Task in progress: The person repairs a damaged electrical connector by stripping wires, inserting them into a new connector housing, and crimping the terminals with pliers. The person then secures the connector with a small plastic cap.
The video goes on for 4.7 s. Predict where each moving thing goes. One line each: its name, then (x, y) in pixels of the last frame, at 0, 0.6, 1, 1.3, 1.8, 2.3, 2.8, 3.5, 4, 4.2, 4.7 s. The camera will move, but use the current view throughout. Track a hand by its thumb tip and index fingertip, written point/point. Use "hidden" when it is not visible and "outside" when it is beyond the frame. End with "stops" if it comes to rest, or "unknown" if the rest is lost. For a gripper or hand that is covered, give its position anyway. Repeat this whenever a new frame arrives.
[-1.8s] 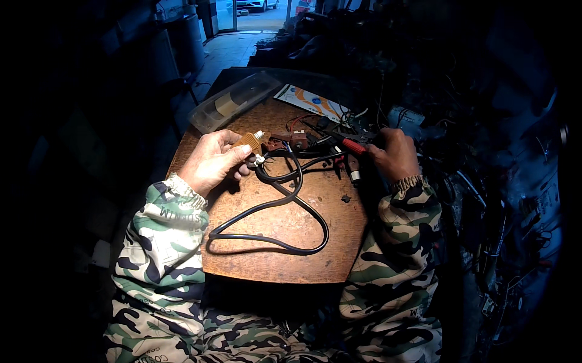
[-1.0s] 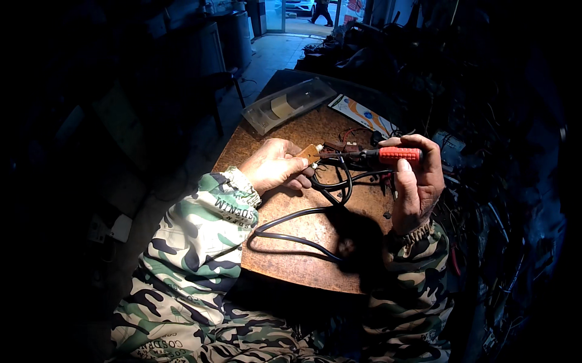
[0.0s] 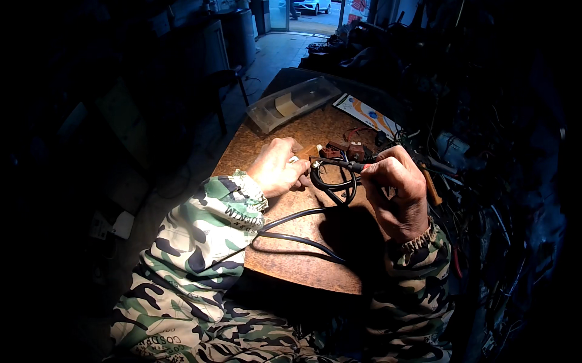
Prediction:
red-handled screwdriver: (360, 168) (369, 165) (371, 165) (376, 162) (377, 164) (370, 167) (368, 168) (389, 166) (423, 155) (409, 161) (421, 148)
orange connector cover: (307, 152) (308, 143) (309, 139) (313, 139) (315, 139) (310, 139) (308, 145) (314, 160) (317, 171) (317, 169) (314, 166)
orange connector housing base: (308, 155) (311, 147) (312, 143) (316, 143) (318, 143) (313, 143) (310, 148) (317, 165) (317, 178) (318, 175) (316, 172)
white plastic connector insert: hidden (297, 154) (296, 149) (300, 151) (302, 150) (298, 150) (294, 155) (299, 164) (302, 171) hidden hidden
left hand: (305, 162)/(299, 158) (307, 156)/(302, 149) (311, 152)/(305, 141) (313, 152)/(307, 138) (313, 151)/(305, 137) (310, 152)/(303, 139) (308, 157)/(302, 148) (314, 166)/(309, 162) (315, 185)/(311, 166) (320, 177)/(311, 166) (314, 174)/(307, 162)
right hand: (364, 177)/(369, 168) (370, 172)/(380, 151) (378, 168)/(385, 160) (382, 168)/(389, 159) (378, 177)/(387, 164) (376, 174)/(380, 162) (376, 173)/(379, 160) (397, 165)/(399, 158) (419, 149)/(422, 149) (410, 161)/(416, 160) (420, 145)/(428, 144)

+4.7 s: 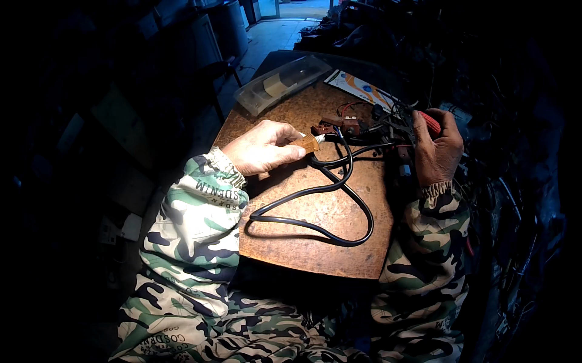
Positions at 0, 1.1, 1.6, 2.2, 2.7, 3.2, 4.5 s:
red-handled screwdriver: (418, 116) (371, 144) (360, 146) (426, 116) (411, 141) (420, 153) (420, 153)
orange connector cover: (306, 144) (311, 150) (309, 150) (309, 146) (279, 136) (281, 143) hidden
left hand: (305, 153)/(298, 142) (303, 160)/(298, 140) (301, 157)/(299, 142) (307, 158)/(296, 140) (287, 143)/(275, 132) (277, 155)/(267, 140) (295, 160)/(292, 144)
right hand: (417, 113)/(426, 112) (377, 143)/(393, 120) (366, 149)/(378, 127) (431, 114)/(435, 113) (414, 139)/(424, 135) (347, 142)/(345, 125) (335, 151)/(330, 137)

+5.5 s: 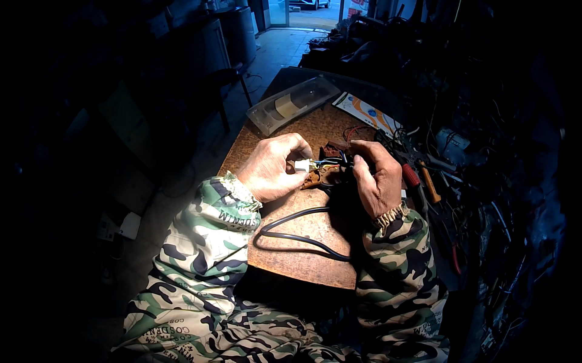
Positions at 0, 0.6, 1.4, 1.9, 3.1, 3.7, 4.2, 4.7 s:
white plastic connector insert: (302, 166) (312, 171) (309, 164) (316, 166) (312, 137) (308, 143) hidden hidden
short blue wire: (325, 162) (328, 161) (327, 164) (328, 170) (346, 149) (342, 151) (349, 149) (349, 146)
left hand: (307, 172)/(307, 156) (316, 180)/(320, 158) (312, 170)/(315, 155) (316, 176)/(321, 158) (314, 137)/(308, 130) (307, 146)/(303, 136) (335, 153)/(336, 150) (331, 154)/(331, 151)
right hand: (358, 159)/(356, 144) (331, 176)/(332, 168) (332, 169)/(328, 162) (329, 174)/(326, 170) (358, 152)/(348, 157) (355, 152)/(348, 160) (362, 153)/(352, 158) (360, 149)/(350, 154)

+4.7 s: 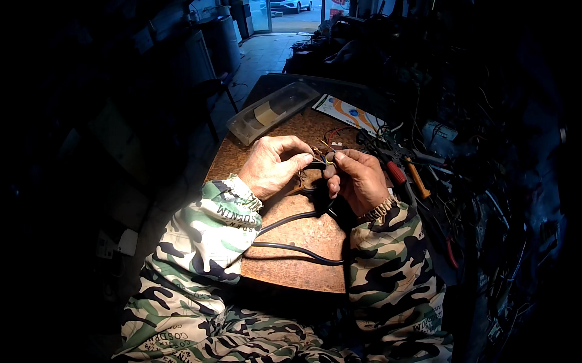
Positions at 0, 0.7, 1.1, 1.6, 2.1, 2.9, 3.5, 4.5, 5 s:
short blue wire: (329, 149) (328, 149) (325, 154) (322, 157) (317, 158) (341, 148) (342, 148) (335, 148) (336, 150)
left hand: (310, 159)/(311, 156) (305, 149)/(306, 147) (301, 137)/(306, 139) (309, 150)/(309, 153) (304, 147)/(304, 151) (270, 144)/(267, 142) (267, 171)/(271, 163) (285, 173)/(286, 157) (289, 172)/(292, 157)
right hand: (340, 152)/(331, 157) (336, 154)/(327, 157) (332, 160)/(323, 160) (331, 159)/(321, 169) (325, 160)/(315, 168) (348, 150)/(338, 155) (348, 149)/(338, 156) (343, 149)/(333, 159) (343, 149)/(333, 158)

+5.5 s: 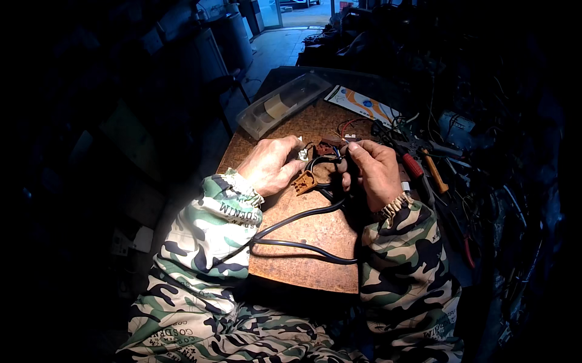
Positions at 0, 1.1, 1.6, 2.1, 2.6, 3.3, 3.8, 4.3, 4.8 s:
short blue wire: (345, 142) (329, 152) (333, 149) (330, 148) (333, 150) (334, 149) (322, 131) (277, 116) (297, 123)
left hand: (303, 161)/(299, 150) (316, 144)/(319, 147) (314, 142)/(319, 144) (313, 141)/(321, 146) (313, 141)/(322, 147) (313, 140)/(321, 146) (304, 133)/(308, 134) (270, 120)/(280, 112) (286, 126)/(297, 119)
right hand: (351, 143)/(344, 153) (337, 154)/(330, 159) (335, 159)/(333, 147) (340, 152)/(335, 155) (341, 154)/(331, 151) (341, 156)/(335, 152) (344, 153)/(340, 145) (372, 140)/(372, 137) (345, 168)/(360, 164)

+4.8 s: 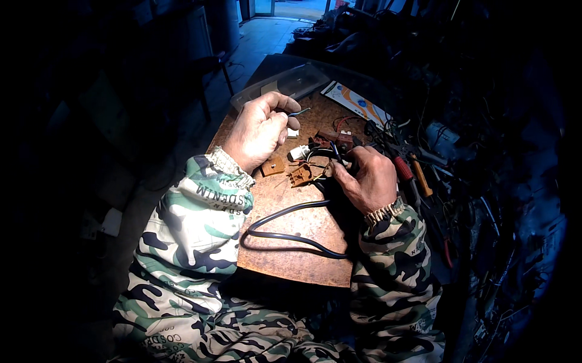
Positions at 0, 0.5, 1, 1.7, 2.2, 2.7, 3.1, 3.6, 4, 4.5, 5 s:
black power cable: (291, 208) (289, 209) (282, 219) (285, 219) (285, 218) (286, 217) stops
short blue wire: (297, 113) (312, 123) hidden hidden hidden (315, 148) (323, 137) stops
left hand: (287, 115)/(297, 108) (307, 135)/(311, 126) (323, 144)/(322, 140) (327, 149)/(328, 148) (326, 147)/(330, 150) (323, 152)/(331, 142) (317, 147)/(326, 130) (314, 139)/(321, 126) (313, 142)/(321, 127) stops
right hand: (339, 164)/(352, 161) (341, 161)/(348, 156) (323, 168)/(330, 162) (331, 157)/(329, 147) (336, 156)/(335, 147) (344, 148)/(343, 146) (348, 146)/(347, 145) stops

